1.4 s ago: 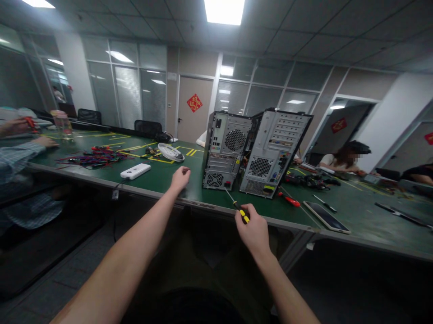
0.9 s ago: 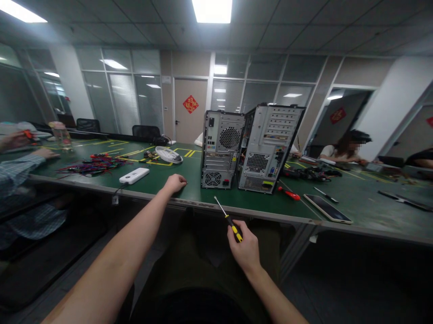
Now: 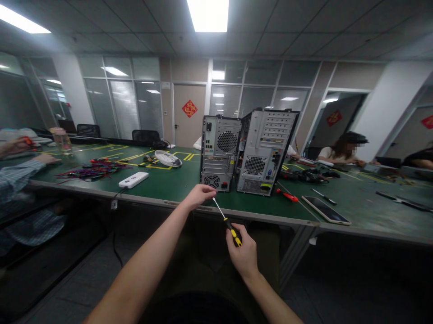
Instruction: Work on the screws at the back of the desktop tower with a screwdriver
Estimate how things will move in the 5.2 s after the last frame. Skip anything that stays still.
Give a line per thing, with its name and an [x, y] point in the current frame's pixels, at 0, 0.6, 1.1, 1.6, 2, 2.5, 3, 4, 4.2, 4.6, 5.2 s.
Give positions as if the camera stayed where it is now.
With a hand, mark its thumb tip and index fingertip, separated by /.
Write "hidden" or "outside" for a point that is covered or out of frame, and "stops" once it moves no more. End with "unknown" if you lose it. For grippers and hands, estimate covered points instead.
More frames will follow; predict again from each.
yellow and black screwdriver: [230, 228] [231, 226] [231, 225] [232, 226] [232, 227] [231, 226] [231, 226] [230, 224] [232, 221] [233, 211] [253, 209]
left hand: [218, 194]/[217, 193] [215, 199]/[218, 195] [215, 200]/[219, 196] [213, 199]/[219, 196] [213, 199]/[219, 197] [212, 199]/[219, 196] [212, 199]/[219, 196] [216, 200]/[220, 195] [220, 198]/[224, 194] [222, 196]/[224, 190] [228, 201]/[231, 198]
right hand: [229, 231]/[230, 226] [230, 229]/[230, 225] [230, 228]/[230, 224] [231, 228]/[230, 225] [231, 227]/[230, 226] [231, 227]/[230, 226] [231, 227]/[230, 226] [228, 230]/[228, 221] [230, 225]/[230, 217] [231, 215]/[231, 210] [250, 210]/[250, 207]

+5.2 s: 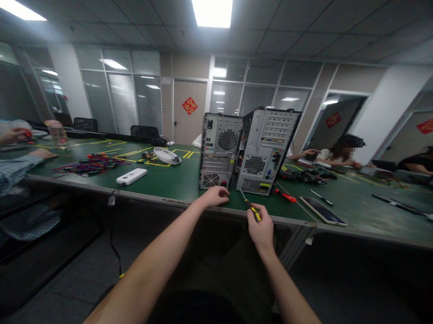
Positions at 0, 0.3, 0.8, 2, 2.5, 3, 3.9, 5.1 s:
yellow and black screwdriver: [252, 208] [254, 209] [249, 212] [243, 214] [243, 214] [241, 214] [234, 211] [233, 208]
left hand: [227, 200]/[229, 197] [226, 199]/[228, 200] [224, 198]/[226, 198] [224, 189]/[225, 190] [224, 190]/[226, 191] [223, 190]/[225, 190] [223, 194]/[221, 186] [222, 194]/[221, 185]
right hand: [249, 209]/[249, 206] [252, 210]/[252, 208] [248, 214]/[248, 211] [243, 218]/[241, 212] [242, 218]/[240, 212] [240, 218]/[239, 212] [233, 214]/[233, 209] [232, 210]/[232, 206]

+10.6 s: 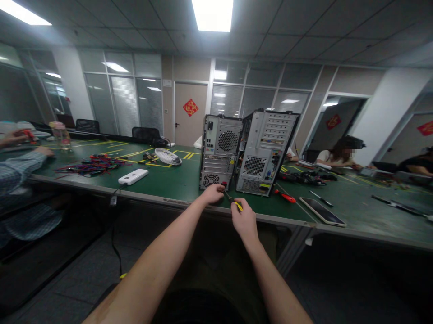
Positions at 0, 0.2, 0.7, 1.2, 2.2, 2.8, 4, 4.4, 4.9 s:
yellow and black screwdriver: [235, 202] [235, 203] [235, 203] [234, 203] [233, 204] [258, 200] [260, 212] [242, 206] [220, 208]
left hand: [221, 196]/[226, 189] [222, 196]/[226, 189] [222, 196]/[226, 189] [221, 196]/[225, 187] [222, 196]/[225, 187] [221, 197]/[225, 190] [227, 192]/[229, 193] [213, 185]/[210, 187] [208, 184]/[207, 187]
right hand: [234, 203]/[232, 202] [234, 202]/[232, 201] [233, 203]/[231, 201] [233, 204]/[231, 201] [232, 208]/[232, 204] [255, 200]/[255, 198] [259, 215]/[259, 212] [240, 210]/[239, 206] [220, 211]/[219, 208]

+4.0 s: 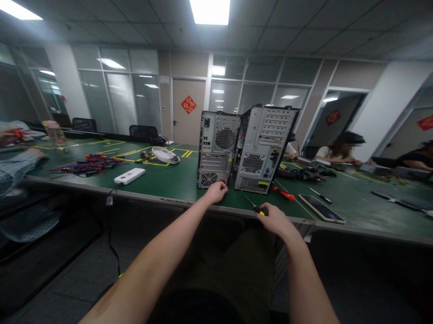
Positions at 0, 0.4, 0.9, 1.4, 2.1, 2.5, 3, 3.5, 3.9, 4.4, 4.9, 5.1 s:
yellow and black screwdriver: [258, 210] [240, 204] [219, 206] [217, 207] [214, 206] [211, 205] [211, 204] stops
left hand: [225, 190]/[228, 191] [211, 183]/[209, 185] [206, 182]/[205, 185] [204, 179]/[204, 185] [203, 177]/[205, 186] [202, 176]/[203, 186] [201, 177]/[204, 187] [202, 177]/[202, 185] [200, 175]/[198, 183] stops
right hand: [258, 213]/[258, 209] [238, 208]/[237, 204] [218, 209]/[217, 206] [216, 209]/[214, 206] [215, 208]/[212, 206] [211, 206]/[209, 204] [211, 206]/[209, 203] [210, 208]/[208, 202] stops

